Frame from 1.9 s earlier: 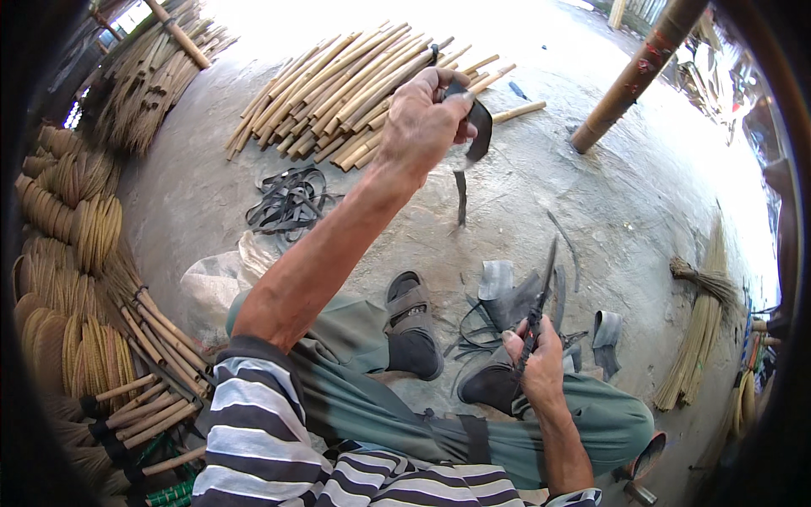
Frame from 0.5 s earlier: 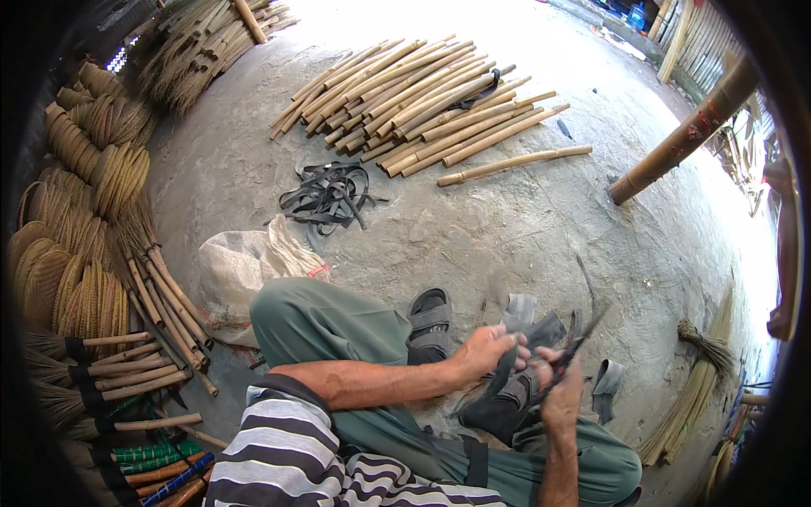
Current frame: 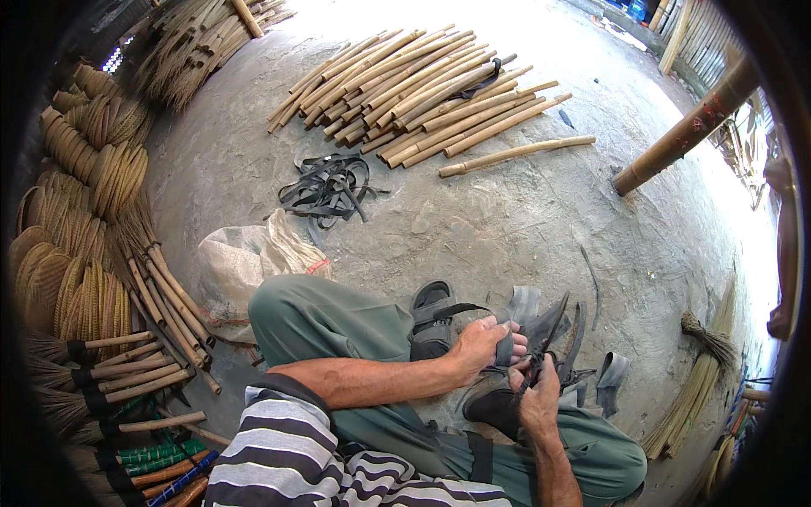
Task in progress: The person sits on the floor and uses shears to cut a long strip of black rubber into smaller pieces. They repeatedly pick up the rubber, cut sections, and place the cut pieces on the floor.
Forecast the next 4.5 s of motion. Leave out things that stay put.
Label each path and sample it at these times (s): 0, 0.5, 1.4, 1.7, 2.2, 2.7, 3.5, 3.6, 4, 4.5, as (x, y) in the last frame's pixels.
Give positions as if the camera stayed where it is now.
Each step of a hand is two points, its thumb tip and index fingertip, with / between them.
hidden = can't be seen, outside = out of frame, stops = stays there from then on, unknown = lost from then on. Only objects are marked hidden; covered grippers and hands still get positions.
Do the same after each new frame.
metal shears with black wrapped handles: (541, 351) (550, 351) (612, 341) (565, 345) (524, 348) (501, 353) (511, 348) stops
long black rubber strip: (504, 345) (518, 343) (563, 389) (511, 324) (499, 277) (496, 274) (505, 293) (505, 296) (505, 300) (509, 302)
left hand: (509, 322)/(517, 329) (519, 324)/(527, 335) (548, 405)/(563, 401) (516, 305)/(527, 308) (494, 261)/(502, 261) (490, 270)/(498, 267) (498, 292)/(497, 294) (499, 297)/(502, 298) (499, 305)/(504, 307) (503, 315)/(509, 316)
right hand: (513, 372)/(524, 365) (519, 373)/(532, 367) (581, 348)/(585, 348) (544, 357)/(546, 356) (510, 370)/(523, 373) (500, 375)/(516, 370) (504, 377)/(525, 365) (503, 378)/(525, 364) (505, 378)/(528, 371) (509, 371)/(535, 366)

